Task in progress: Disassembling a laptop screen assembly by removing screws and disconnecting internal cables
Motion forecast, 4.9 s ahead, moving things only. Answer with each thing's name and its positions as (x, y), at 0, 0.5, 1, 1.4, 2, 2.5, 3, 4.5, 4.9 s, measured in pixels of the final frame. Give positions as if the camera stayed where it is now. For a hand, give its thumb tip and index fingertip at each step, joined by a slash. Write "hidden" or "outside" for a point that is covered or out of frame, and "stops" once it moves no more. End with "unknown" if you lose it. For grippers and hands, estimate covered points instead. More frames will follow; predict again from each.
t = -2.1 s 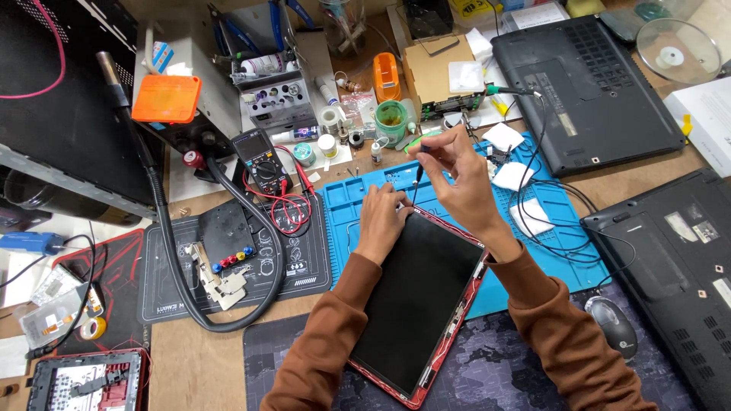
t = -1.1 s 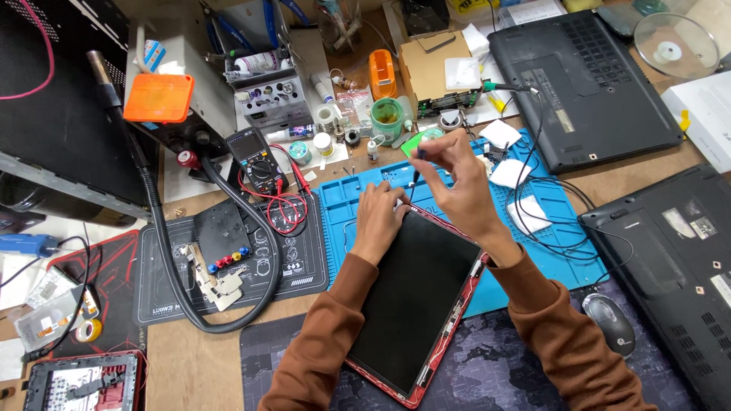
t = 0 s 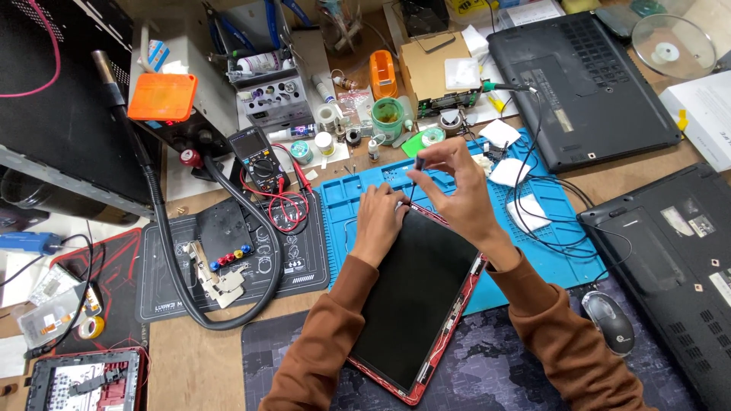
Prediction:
dark blue precision screwdriver: (416, 176) (419, 172) (419, 175) (420, 173) (421, 173) (425, 172) (424, 172) (472, 152) (469, 151)
left hand: (407, 208)/(406, 205) (402, 208)/(400, 208) (402, 210)/(400, 211) (402, 210)/(400, 210) (403, 210)/(400, 210) (404, 213)/(403, 208) (403, 213)/(403, 208) (396, 189)/(398, 182) (391, 186)/(395, 181)
right hand: (413, 173)/(422, 151) (417, 170)/(426, 150) (418, 171)/(430, 153) (418, 172)/(427, 154) (421, 171)/(433, 150) (420, 173)/(435, 146) (421, 172)/(436, 150) (497, 139)/(544, 123) (496, 139)/(545, 123)

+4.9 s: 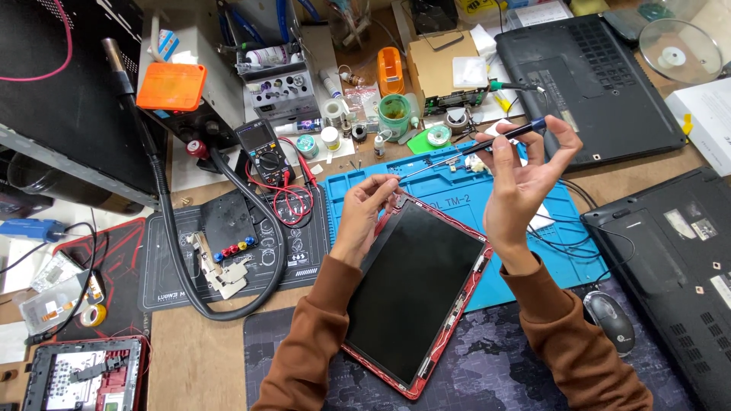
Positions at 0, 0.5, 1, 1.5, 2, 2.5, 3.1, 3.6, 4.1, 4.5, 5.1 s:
dark blue precision screwdriver: (476, 147) (480, 149) (486, 148) (493, 145) (459, 155) (456, 150) (455, 149) (452, 156) (428, 164) (427, 164) (419, 205)
left hand: (396, 182)/(400, 177) (392, 178)/(398, 175) (395, 177)/(399, 176) (393, 169)/(396, 172) (392, 158)/(394, 161) (394, 162)/(391, 163) (394, 168)/(399, 169) (378, 180)/(377, 176) (387, 193)/(381, 196) (383, 188)/(380, 195) (380, 193)/(382, 194)
right hand: (503, 135)/(553, 121) (512, 136)/(565, 125) (517, 135)/(572, 125) (511, 131)/(558, 118) (457, 152)/(473, 131) (453, 145)/(464, 124) (453, 146)/(463, 125) (450, 150)/(462, 130) (425, 168)/(425, 145) (424, 171)/(421, 155) (400, 217)/(398, 198)

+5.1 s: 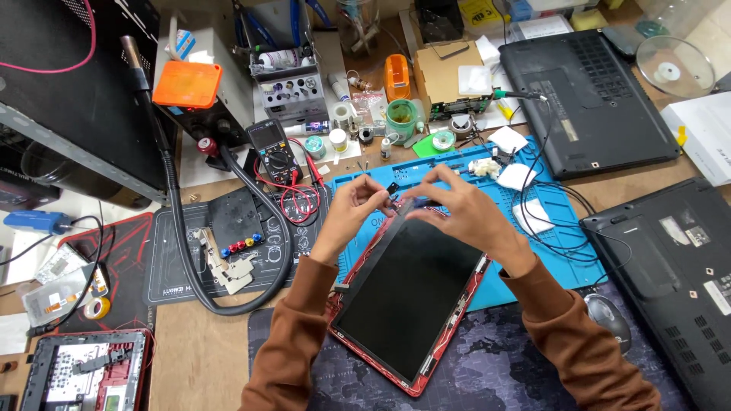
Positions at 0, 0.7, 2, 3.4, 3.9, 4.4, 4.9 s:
dark blue precision screwdriver: (427, 204) (419, 243) (412, 218) (421, 198) (443, 194) (484, 179) (581, 161)
small dark hinge piece: (388, 205) (398, 219) (394, 202) (393, 196) (416, 195) (474, 181) (522, 144)
left hand: (389, 193)/(390, 194) (392, 207)/(387, 202) (389, 193)/(394, 188) (394, 202)/(395, 193) (415, 201)/(417, 190) (461, 190)/(466, 182) (492, 174)/(490, 163)
right hand: (409, 216)/(408, 198) (418, 225)/(412, 227) (416, 204)/(404, 205) (401, 196)/(402, 203) (420, 195)/(422, 196) (476, 185)/(475, 182) (534, 144)/(527, 144)

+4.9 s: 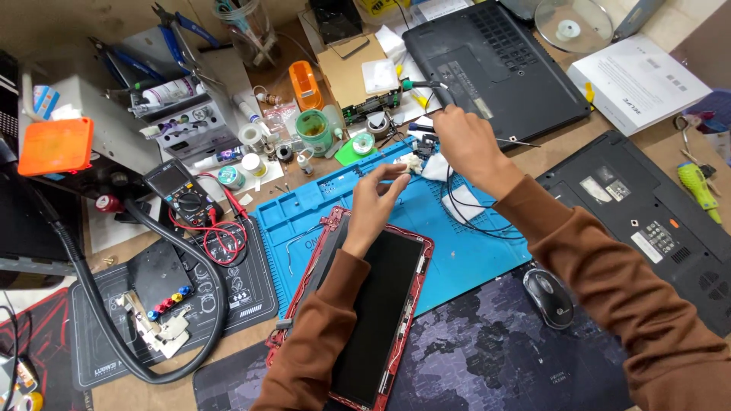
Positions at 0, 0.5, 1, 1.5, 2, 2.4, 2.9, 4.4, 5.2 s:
dark blue precision screwdriver: (498, 139) (470, 139) (430, 227) (437, 243) (437, 247) (430, 249) (411, 240) (373, 215) (137, 160)
laptop screen assembly with red frame: (359, 311) (359, 311) (354, 311) (357, 309) (356, 315) (351, 307) (349, 281) (340, 278) (347, 277)
left hand: (409, 173)/(407, 162) (385, 186)/(386, 177) (321, 243)/(312, 243) (325, 267)/(313, 259) (314, 269)/(323, 261) (296, 270)/(306, 259) (281, 273)/(284, 264) (269, 261)/(268, 238) (145, 194)/(149, 176)
right hand: (450, 131)/(444, 131) (450, 138)/(443, 133) (423, 233)/(421, 224) (421, 250)/(422, 259) (419, 253)/(418, 267) (406, 252)/(408, 262) (391, 252)/(388, 241) (355, 221)/(360, 209) (143, 163)/(125, 149)

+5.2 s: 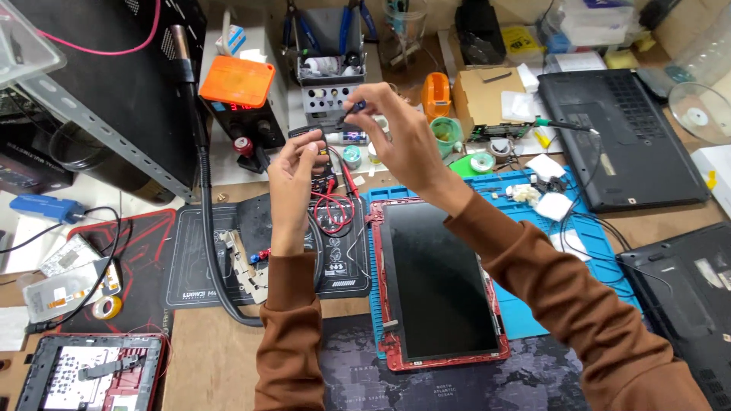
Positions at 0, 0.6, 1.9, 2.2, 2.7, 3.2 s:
left hand: (313, 146)/(319, 131) (286, 146)/(295, 135) (310, 147)/(318, 138) (323, 149)/(329, 137) (370, 156)/(377, 141) (402, 207)/(406, 195)
right hand: (349, 117)/(349, 101) (311, 107)/(303, 105) (303, 106)/(306, 108) (329, 131)/(315, 112) (412, 193)/(405, 179) (465, 196)/(451, 191)

